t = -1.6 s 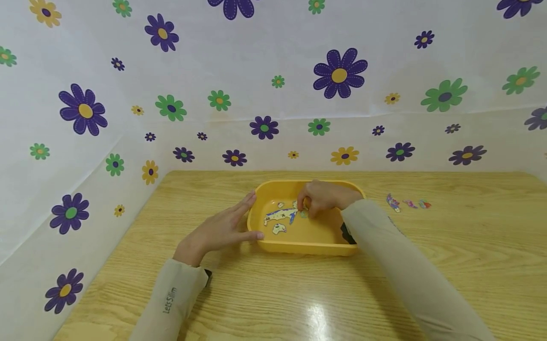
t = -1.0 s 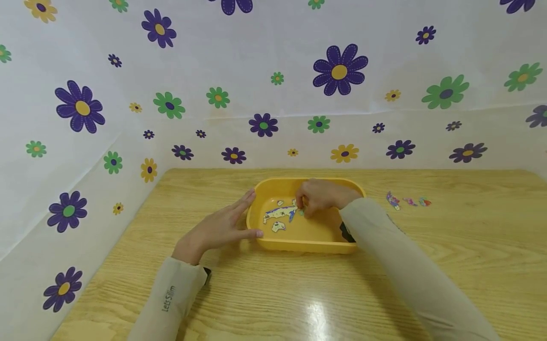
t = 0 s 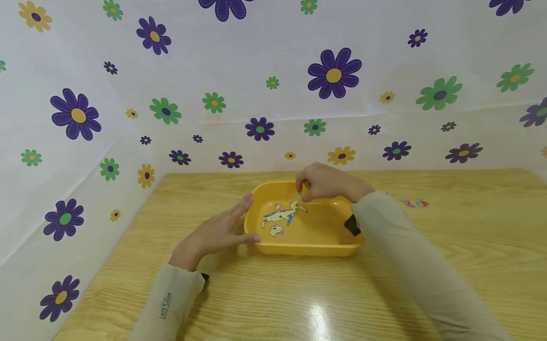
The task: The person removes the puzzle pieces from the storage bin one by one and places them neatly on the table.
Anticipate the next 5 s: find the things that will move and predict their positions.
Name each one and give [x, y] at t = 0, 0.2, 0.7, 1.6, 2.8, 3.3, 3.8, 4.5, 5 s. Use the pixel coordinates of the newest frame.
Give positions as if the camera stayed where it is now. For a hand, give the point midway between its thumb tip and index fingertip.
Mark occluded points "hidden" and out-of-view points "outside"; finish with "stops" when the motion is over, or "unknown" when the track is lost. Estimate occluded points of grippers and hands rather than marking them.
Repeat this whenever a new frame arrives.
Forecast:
small green puzzle piece: [298, 198] [303, 191] [319, 181] [357, 181] [412, 188] [428, 194] [434, 199] stops
right hand: [301, 196] [305, 191] [320, 182] [356, 183] [409, 190] [425, 195] [432, 199] [433, 196] unknown

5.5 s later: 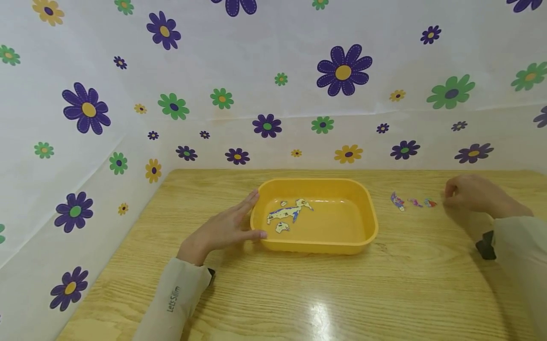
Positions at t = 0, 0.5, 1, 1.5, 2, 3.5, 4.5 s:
right hand: [444, 201] [440, 204] [438, 195] [417, 179] [387, 173] [322, 183] [307, 200]

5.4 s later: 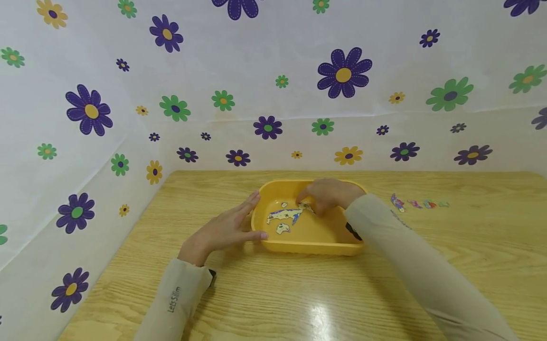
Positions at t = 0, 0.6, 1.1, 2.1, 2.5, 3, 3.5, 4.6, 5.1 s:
curved cream puzzle piece: [304, 205] [306, 207] [306, 206] [305, 206] [305, 207] [308, 200] [318, 183] [386, 177] [408, 182]
right hand: [308, 206] [312, 205] [311, 207] [308, 210] [306, 212] [309, 203] [318, 188] [381, 184] [402, 188]

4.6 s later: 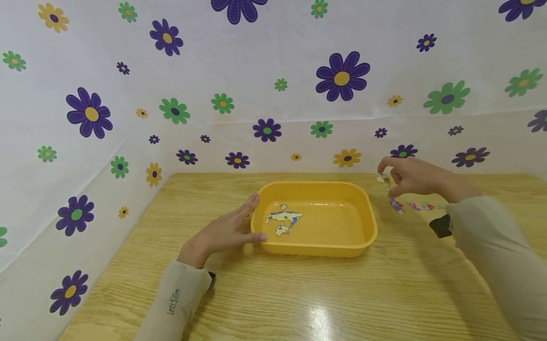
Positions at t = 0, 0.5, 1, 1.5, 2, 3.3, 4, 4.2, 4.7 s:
curved cream puzzle piece: [384, 179] [406, 184] [437, 192] [449, 198] [456, 202] hidden [457, 204] stops
right hand: [379, 186] [401, 190] [430, 197] [445, 202] [453, 205] [368, 169] [329, 177] [319, 181] [299, 195]

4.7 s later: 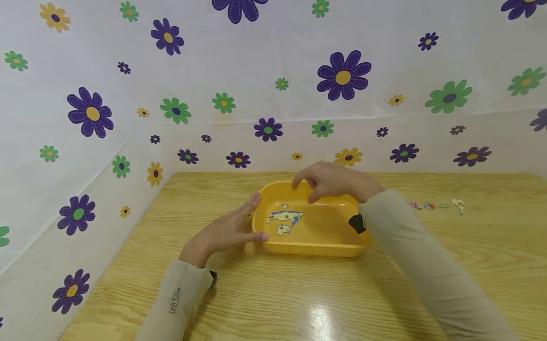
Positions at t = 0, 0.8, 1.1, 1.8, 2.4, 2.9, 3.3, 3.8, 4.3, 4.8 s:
chunky cream puzzle piece: [284, 229] [284, 229] [284, 229] [283, 229] [282, 230] [281, 224] [288, 203] [319, 186] [349, 180] [379, 181]
right hand: [301, 195] [287, 220] [286, 226] [287, 227] [287, 227] [287, 222] [294, 203] [322, 189] [351, 184] [380, 185]

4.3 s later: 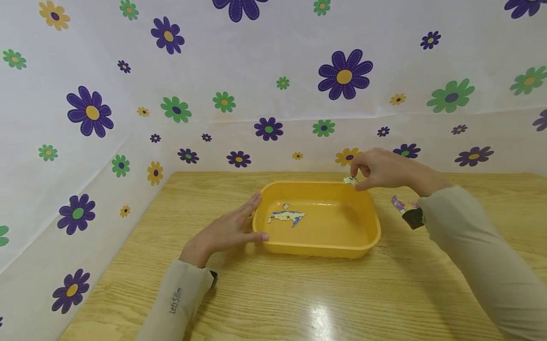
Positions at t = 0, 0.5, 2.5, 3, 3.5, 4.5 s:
chunky cream puzzle piece: [350, 180] [380, 181] hidden [474, 206] stops
right hand: [352, 184] [381, 185] unknown

